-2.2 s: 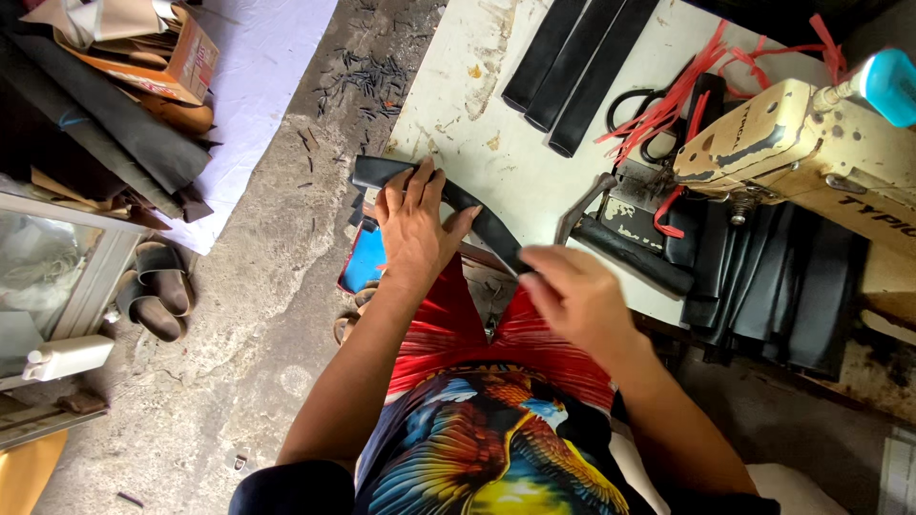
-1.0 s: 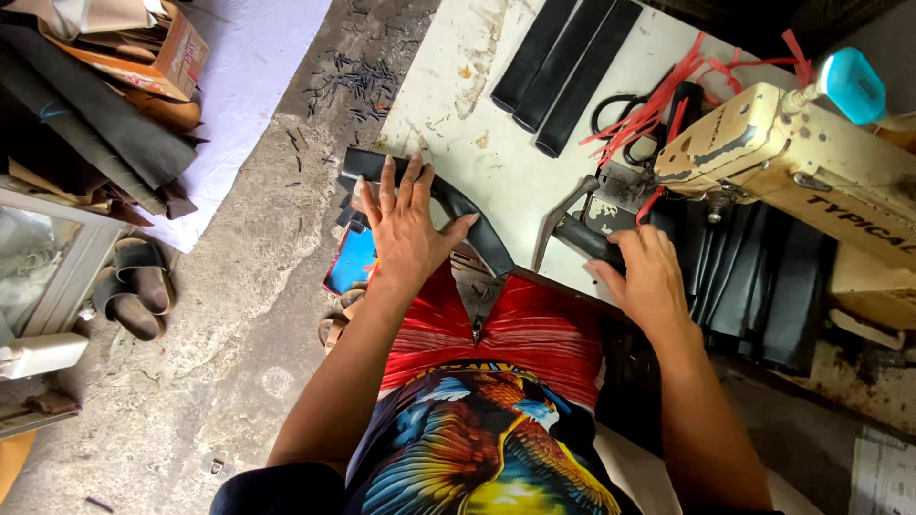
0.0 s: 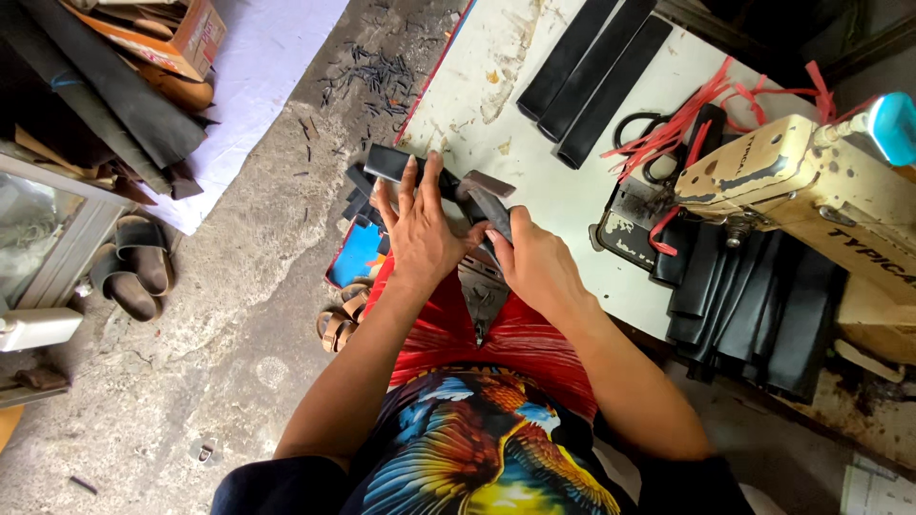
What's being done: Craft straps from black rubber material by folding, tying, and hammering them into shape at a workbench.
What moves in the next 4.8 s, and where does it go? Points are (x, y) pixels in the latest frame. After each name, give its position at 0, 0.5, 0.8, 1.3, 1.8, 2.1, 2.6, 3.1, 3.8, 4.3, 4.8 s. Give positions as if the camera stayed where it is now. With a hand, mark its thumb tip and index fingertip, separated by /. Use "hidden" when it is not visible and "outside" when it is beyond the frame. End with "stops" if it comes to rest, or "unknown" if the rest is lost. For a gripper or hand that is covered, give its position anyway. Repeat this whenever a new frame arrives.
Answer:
black rubber strap: (447, 185) (450, 186) (447, 183) (461, 194) (452, 192) (464, 224) (488, 269) (501, 268) (491, 304) (507, 274) (518, 293)
hammer with black handle: (495, 213) (499, 183) (489, 174) (600, 238) (610, 256) stops
left hand: (492, 231)/(433, 153) (489, 228)/(421, 153) (484, 213)/(420, 152) (493, 231)/(424, 153) (475, 247)/(433, 158) (457, 238)/(455, 229) (462, 277)/(472, 275) (488, 282)/(496, 278) (467, 283)/(476, 285) (467, 275)/(478, 254) (482, 296)/(496, 279)
right hand: (494, 237)/(511, 227) (492, 205)/(509, 193) (482, 199)/(505, 189) (609, 266)/(618, 235) (466, 203)/(478, 192) (473, 236)/(481, 217) (544, 247)/(556, 211) (505, 282)/(504, 275) (515, 311)/(514, 299) (524, 293)/(520, 272) (514, 304)/(516, 294)

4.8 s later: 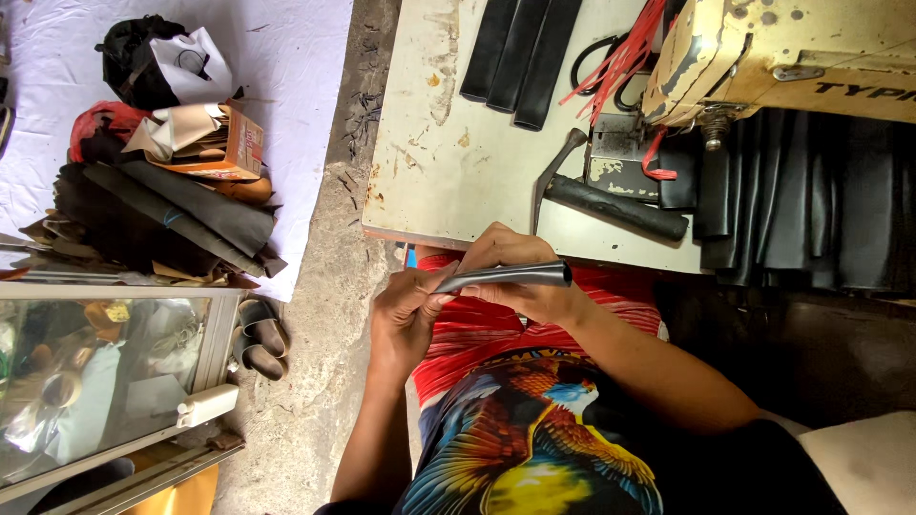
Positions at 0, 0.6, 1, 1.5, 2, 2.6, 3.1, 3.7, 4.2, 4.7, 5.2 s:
black rubber strap: (472, 278) (447, 270) (456, 287) (477, 303) (476, 298) (463, 291) (462, 298) (475, 305) (472, 305) (476, 312) (478, 309)
left hand: (448, 290)/(455, 270) (426, 281)/(427, 271) (438, 294)/(449, 288) (473, 315)/(469, 296) (463, 303)/(462, 295) (456, 291)/(459, 281) (453, 298)/(453, 296) (474, 311)/(474, 296) (459, 314)/(458, 301) (447, 325)/(455, 315) (465, 319)/(466, 292)
right hand: (461, 290)/(458, 281) (506, 247)/(524, 191) (470, 288)/(466, 281) (483, 300)/(484, 291) (495, 293)/(490, 290) (476, 289)/(473, 285) (472, 299)/(472, 295) (481, 297)/(484, 299) (491, 298)/(488, 290) (508, 297)/(508, 290) (481, 314)/(476, 303)

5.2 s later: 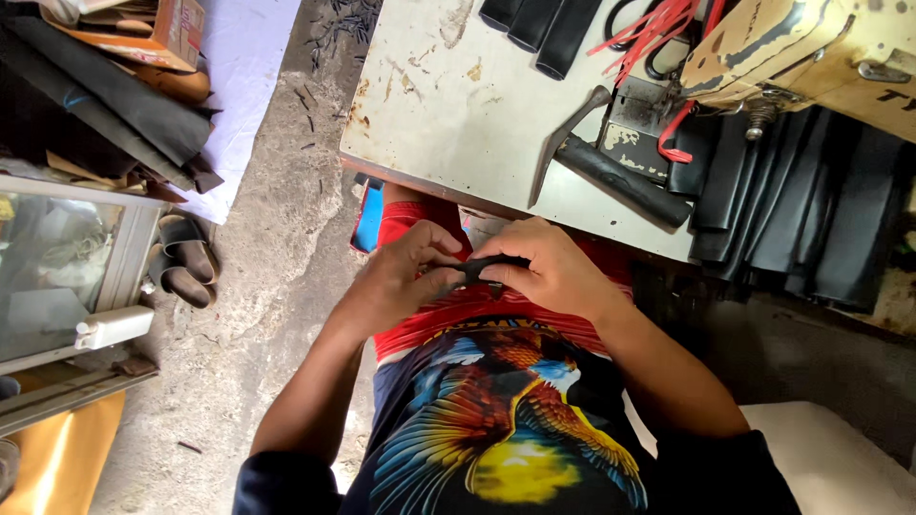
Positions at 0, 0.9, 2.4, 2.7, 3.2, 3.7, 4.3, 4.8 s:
black rubber strap: (472, 267) (452, 225) (441, 204) (452, 199) (470, 193) (467, 186) (422, 195) (388, 216)
left hand: (455, 276)/(458, 247) (472, 236)/(459, 208) (430, 184)/(433, 174) (461, 190)/(458, 182) (482, 192)/(477, 191) (481, 196)/(473, 194) (427, 222)/(398, 211) (395, 245)/(390, 240)
right hand: (476, 274)/(472, 261) (467, 236)/(472, 238) (472, 225)/(474, 232) (474, 220)/(476, 226) (485, 213)/(482, 220) (490, 214)/(486, 219) (625, 23)/(617, 7) outside

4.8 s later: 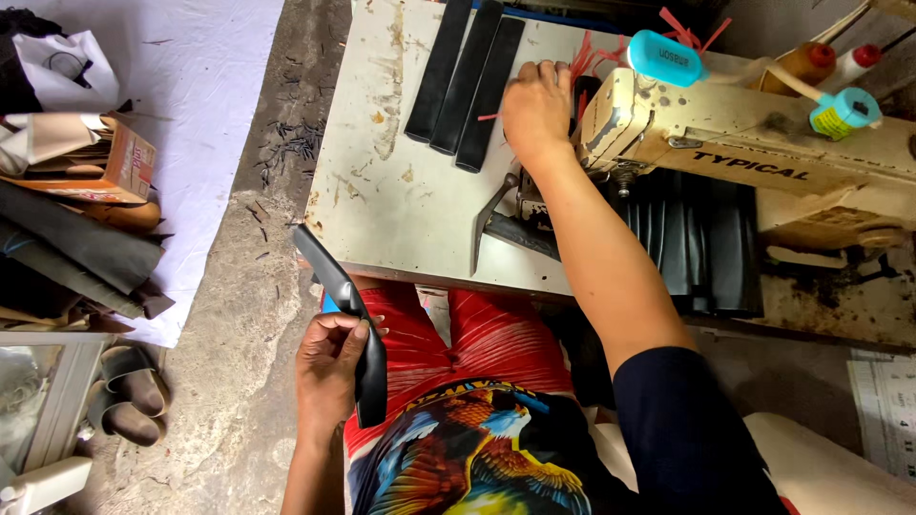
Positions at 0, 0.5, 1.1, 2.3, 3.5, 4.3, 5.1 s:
black rubber strap: (353, 303) (375, 282) (396, 278) (404, 291) (410, 275) (395, 280) (449, 345)
piece of red plastic string: (494, 116) (418, 228) (375, 303) (398, 298) (411, 286) (402, 293) (433, 315)
left hand: (363, 329)/(358, 325) (384, 302)/(356, 278) (410, 306)/(410, 280) (385, 291)/(376, 271) (405, 293)/(408, 285) (388, 280)/(396, 294) (440, 335)/(440, 338)
right hand: (526, 108)/(519, 99) (440, 227)/(427, 224) (401, 305)/(398, 300) (403, 306)/(423, 309) (417, 291)/(415, 301) (421, 296)/(428, 314) (424, 280)/(426, 281)

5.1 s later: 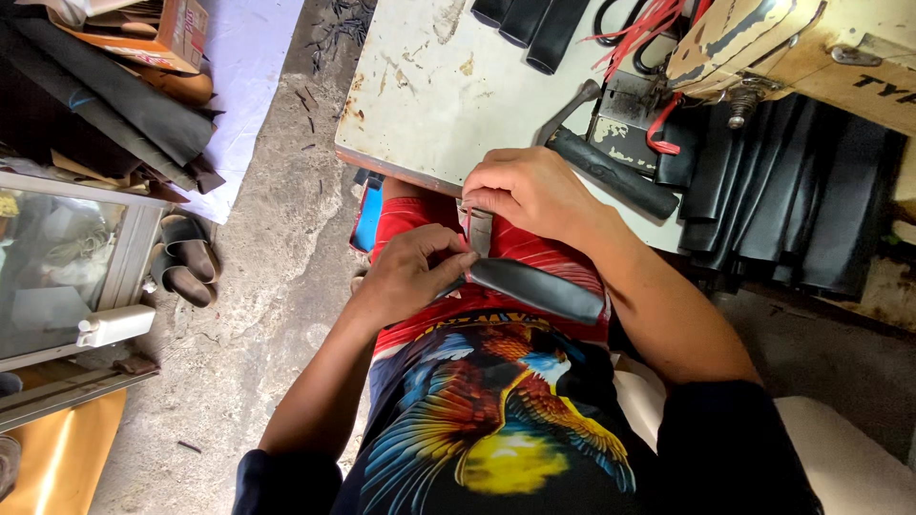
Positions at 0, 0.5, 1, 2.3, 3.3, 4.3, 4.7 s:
black rubber strap: (479, 272) (481, 261) (458, 219) (442, 209) (438, 146) (441, 147) (434, 160)
piece of red plastic string: (468, 236) (472, 226) (450, 235) (437, 219) (435, 141) (446, 135) (436, 150)
left hand: (472, 259)/(471, 262) (466, 255)/(466, 246) (444, 211)/(443, 210) (419, 198)/(412, 202) (418, 145)/(417, 139) (448, 143)/(439, 142) (432, 150)/(426, 146)
right hand: (464, 195)/(466, 198) (466, 190)/(463, 194) (439, 293)/(426, 294) (459, 230)/(454, 242) (440, 134)/(445, 140) (457, 141)/(461, 139) (446, 170)/(453, 168)

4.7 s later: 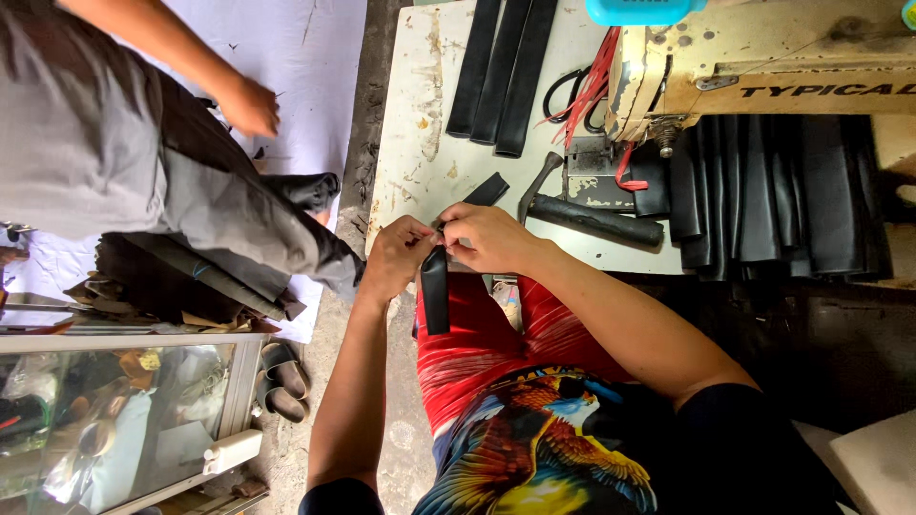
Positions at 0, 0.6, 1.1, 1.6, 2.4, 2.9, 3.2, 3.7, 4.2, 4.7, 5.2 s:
black rubber strap: (438, 246) (439, 247) (440, 252) (434, 246) (448, 228) (449, 229) (436, 231) (446, 224) (430, 229) stops
left hand: (435, 239)/(430, 237) (428, 239)/(432, 244) (429, 238)/(431, 241) (422, 245)/(420, 241) (438, 219)/(441, 221) (456, 223)/(438, 225) (431, 231)/(438, 234) (426, 239)/(434, 231) (421, 237)/(424, 234) stops
right hand: (449, 251)/(455, 248) (444, 234)/(446, 229) (450, 230)/(449, 226) (466, 240)/(464, 241) (460, 255)/(437, 249) (452, 268)/(439, 260) (439, 261)/(433, 261) (440, 215)/(450, 212) (427, 232)/(423, 222) (439, 227)/(434, 229) (442, 230)/(442, 239)

